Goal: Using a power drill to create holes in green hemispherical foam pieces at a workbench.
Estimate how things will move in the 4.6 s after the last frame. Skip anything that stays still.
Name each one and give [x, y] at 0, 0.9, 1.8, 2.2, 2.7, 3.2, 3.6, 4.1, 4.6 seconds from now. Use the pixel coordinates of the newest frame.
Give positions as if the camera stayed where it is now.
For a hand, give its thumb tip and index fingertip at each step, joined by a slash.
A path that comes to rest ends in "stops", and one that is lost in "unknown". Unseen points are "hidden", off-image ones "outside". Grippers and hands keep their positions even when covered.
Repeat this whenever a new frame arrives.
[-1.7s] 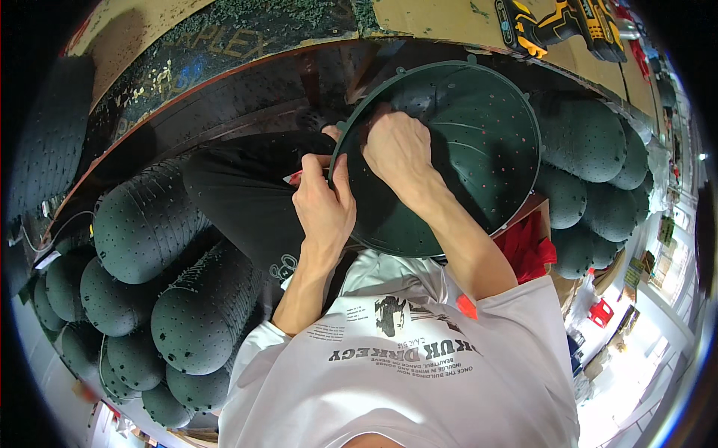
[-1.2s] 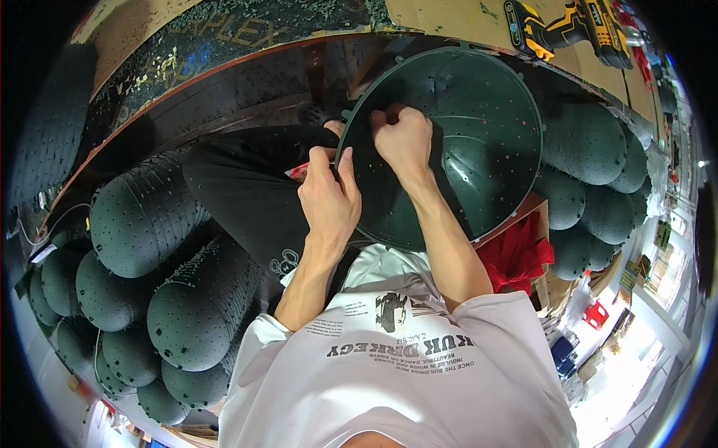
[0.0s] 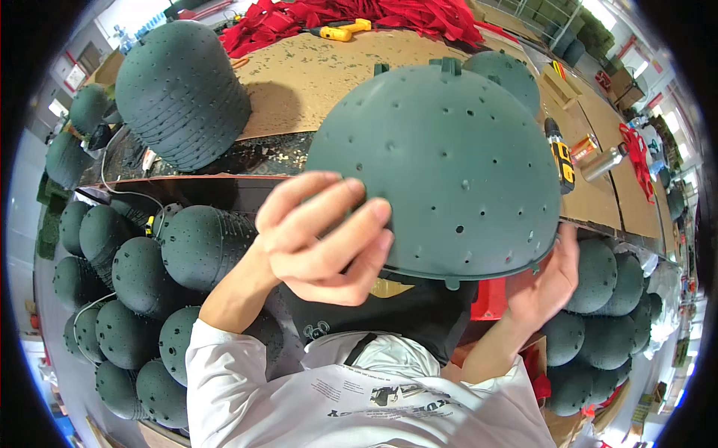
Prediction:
green perforated dome: [435, 170] [398, 139] [364, 148] [363, 152] [363, 154] stops
yellow and black cordless drill: [559, 159] [559, 159] [549, 162] [495, 282] [425, 306] [433, 308] [435, 310] [439, 311] [417, 272]
left hand: [368, 229]/[374, 241] [361, 202]/[358, 183] [341, 208]/[353, 207] [360, 207]/[364, 200] [364, 207]/[365, 199] [365, 207]/[367, 201] [366, 207]/[368, 201] [367, 206]/[368, 200] [374, 211]/[371, 204]
right hand: [583, 235]/[548, 203] [439, 206]/[443, 183] [535, 152]/[540, 145] [465, 283]/[471, 266] [401, 309]/[404, 297] [409, 313]/[412, 298] [411, 315]/[413, 298] [412, 317]/[415, 298] [393, 290]/[403, 268]

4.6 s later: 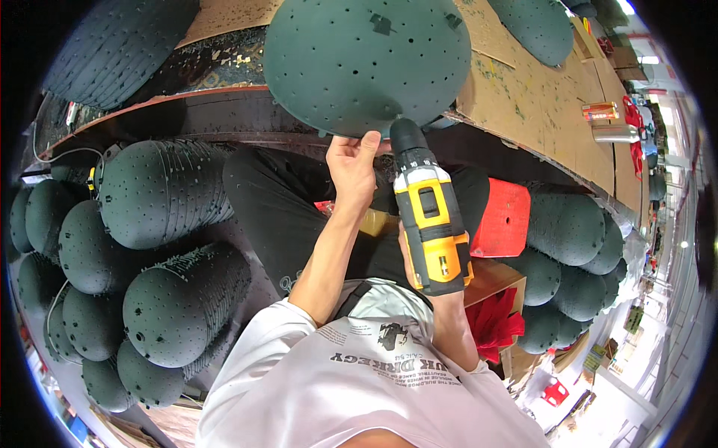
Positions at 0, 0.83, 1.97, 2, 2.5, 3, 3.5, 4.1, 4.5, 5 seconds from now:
green perforated dome: [368, 62] [372, 61] [384, 48] [385, 49] [378, 35] [360, 20] [328, 25] [325, 30] [305, 32] [270, 39]
yellow and black cordless drill: [430, 218] [433, 218] [580, 142] stops
left hand: [377, 134]/[371, 123] [377, 132]/[369, 123] [365, 114]/[354, 82] [363, 115]/[353, 83] [342, 102]/[330, 69] [259, 80]/[284, 48] [215, 72]/[246, 51] [228, 63]/[255, 68] [208, 74]/[227, 56] [190, 93]/[206, 76]
right hand: [401, 241]/[412, 211] [400, 245]/[419, 218] [575, 124]/[579, 123] stops

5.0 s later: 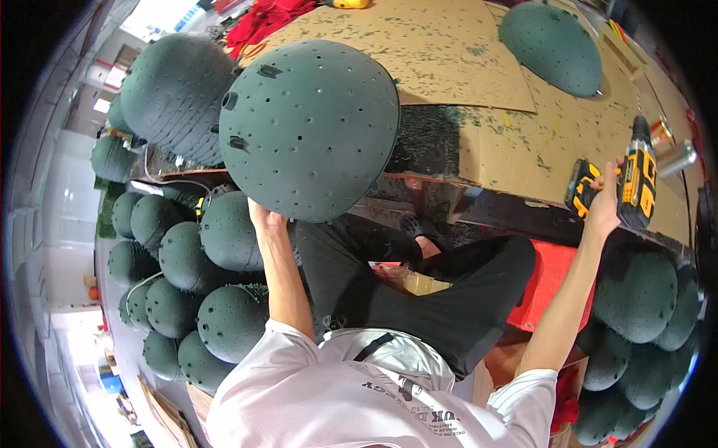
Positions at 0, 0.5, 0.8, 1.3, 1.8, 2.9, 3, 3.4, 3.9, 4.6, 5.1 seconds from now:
green perforated dome: [310, 130] [219, 273] [192, 341] [203, 340] [222, 424] [290, 402] [290, 402] [290, 401] [291, 398] [292, 397] [284, 398]
yellow and black cordless drill: [624, 183] [630, 171] [623, 168] [623, 170] [582, 184] [601, 175] [606, 171] [636, 149] [638, 166] [632, 170] [628, 175]
left hand: [257, 171]/[267, 159] [206, 320]/[208, 309] [208, 382]/[203, 370] [213, 382]/[210, 371] [256, 447]/[250, 441] [289, 417]/[290, 419] [289, 417]/[291, 419] [283, 412]/[286, 414] [285, 414]/[286, 416] [288, 415]/[292, 417] [213, 402]/[216, 401]
right hand: [608, 165]/[616, 159] [621, 158]/[619, 151] [618, 160]/[611, 157] [618, 165]/[610, 160] [576, 130]/[567, 125] [607, 134]/[592, 126] [615, 138]/[601, 130] [638, 135]/[627, 138] [628, 147]/[627, 152] [622, 154]/[622, 154] [619, 160]/[618, 161]

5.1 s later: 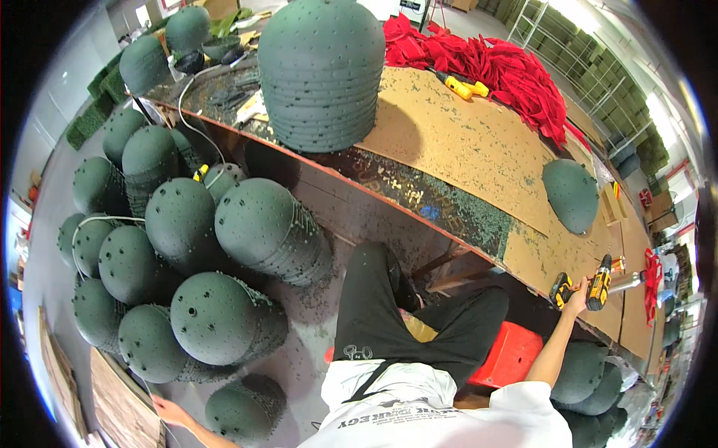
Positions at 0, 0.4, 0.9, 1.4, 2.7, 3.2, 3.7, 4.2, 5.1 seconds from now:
green perforated dome: [321, 45] [321, 45] [321, 42] [319, 46] [507, 212] [509, 210] [511, 210] [516, 213] [501, 210]
yellow and black cordless drill: [588, 287] [584, 293] [582, 295] [579, 293] [582, 290] [584, 292] [585, 292] [585, 292] [563, 320]
left hand: [153, 396]/[153, 395] [205, 54]/[204, 58] outside/[298, 6] outside/[287, 3] [512, 177]/[495, 176] [508, 179]/[492, 181] [507, 182]/[491, 184] [537, 170]/[526, 153] [537, 174]/[528, 168]
right hand: [585, 277]/[584, 277] [581, 282]/[583, 280] [578, 285]/[580, 282] [575, 283]/[578, 280] [575, 278]/[574, 282] [577, 278]/[576, 283] [579, 280]/[582, 277] [578, 281]/[583, 276] [549, 306]/[556, 296]

